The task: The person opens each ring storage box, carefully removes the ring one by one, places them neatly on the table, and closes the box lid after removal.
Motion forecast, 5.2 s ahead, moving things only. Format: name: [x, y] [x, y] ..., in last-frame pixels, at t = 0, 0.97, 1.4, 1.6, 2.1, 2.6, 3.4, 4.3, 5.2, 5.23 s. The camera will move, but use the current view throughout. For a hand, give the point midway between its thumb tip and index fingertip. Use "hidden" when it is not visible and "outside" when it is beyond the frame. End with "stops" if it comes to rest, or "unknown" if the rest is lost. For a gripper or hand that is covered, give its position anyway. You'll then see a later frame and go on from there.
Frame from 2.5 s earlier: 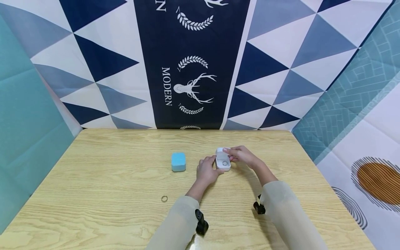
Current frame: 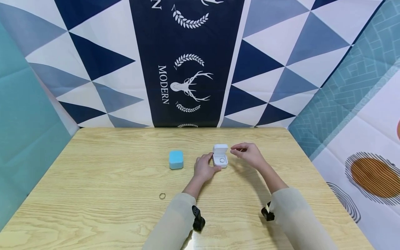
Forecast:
right hand: [238, 150] [230, 159] [229, 161] [229, 161] [229, 161] [228, 162] [228, 162] [230, 160] stops

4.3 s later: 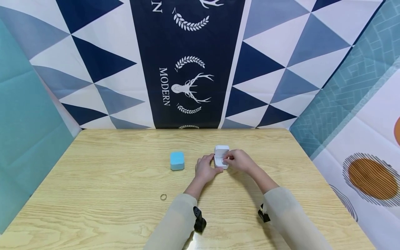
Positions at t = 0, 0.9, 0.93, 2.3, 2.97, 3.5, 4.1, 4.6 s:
thin silver ring: [223, 161] [225, 162] [225, 162] hidden [222, 173] [222, 175] [220, 177] [219, 179]

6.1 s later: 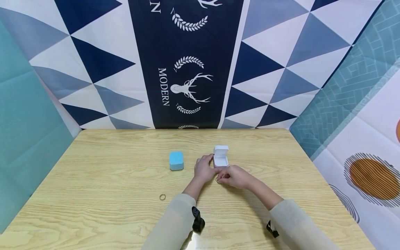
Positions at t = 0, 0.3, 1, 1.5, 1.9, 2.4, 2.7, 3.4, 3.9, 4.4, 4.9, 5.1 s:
right hand: [225, 183] [225, 183] [225, 183] [226, 183] [225, 180] [229, 170] [234, 161] [238, 146] [236, 144] [233, 145] stops

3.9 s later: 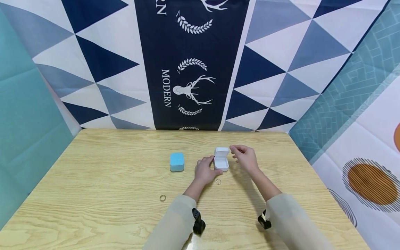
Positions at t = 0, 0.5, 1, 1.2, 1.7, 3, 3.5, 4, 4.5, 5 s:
right hand: [237, 146] [234, 147] [232, 148] [232, 148] [232, 148] [232, 152] [231, 153] stops

